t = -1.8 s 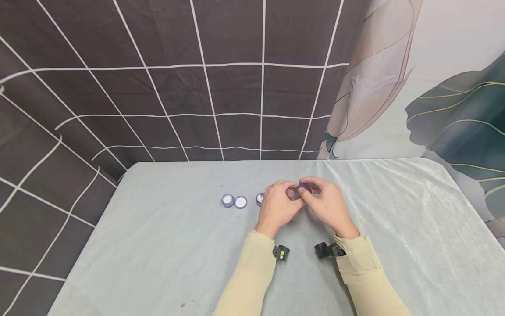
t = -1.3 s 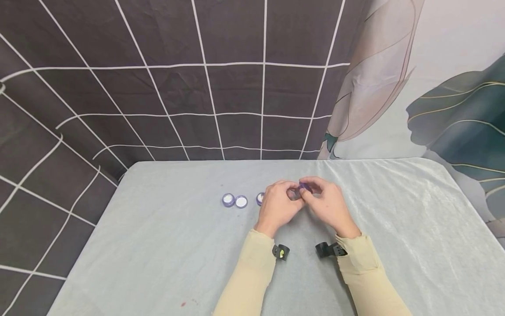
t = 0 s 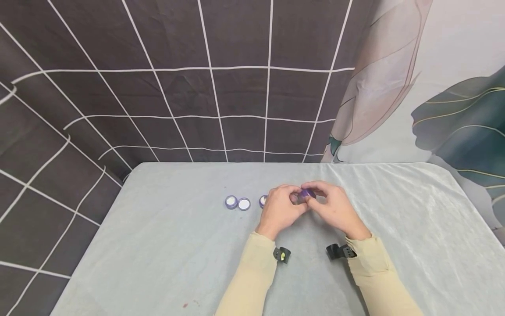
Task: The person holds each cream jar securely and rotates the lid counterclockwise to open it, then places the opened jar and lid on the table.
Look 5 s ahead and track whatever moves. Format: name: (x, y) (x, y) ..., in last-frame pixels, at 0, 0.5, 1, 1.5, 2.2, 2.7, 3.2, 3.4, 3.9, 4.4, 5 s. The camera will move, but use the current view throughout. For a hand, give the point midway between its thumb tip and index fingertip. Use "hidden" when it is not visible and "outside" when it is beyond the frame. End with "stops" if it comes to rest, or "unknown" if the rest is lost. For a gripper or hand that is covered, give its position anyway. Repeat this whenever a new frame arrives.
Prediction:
purple jar lid with white liner: (309, 193) (309, 194) (311, 193) (313, 190) (317, 190) (319, 193) (319, 197) (319, 198) (317, 202) stops
right hand: (308, 193) (310, 194) (312, 191) (316, 188) (320, 190) (321, 193) (321, 196) (321, 196) (320, 200) (318, 202) (319, 204)

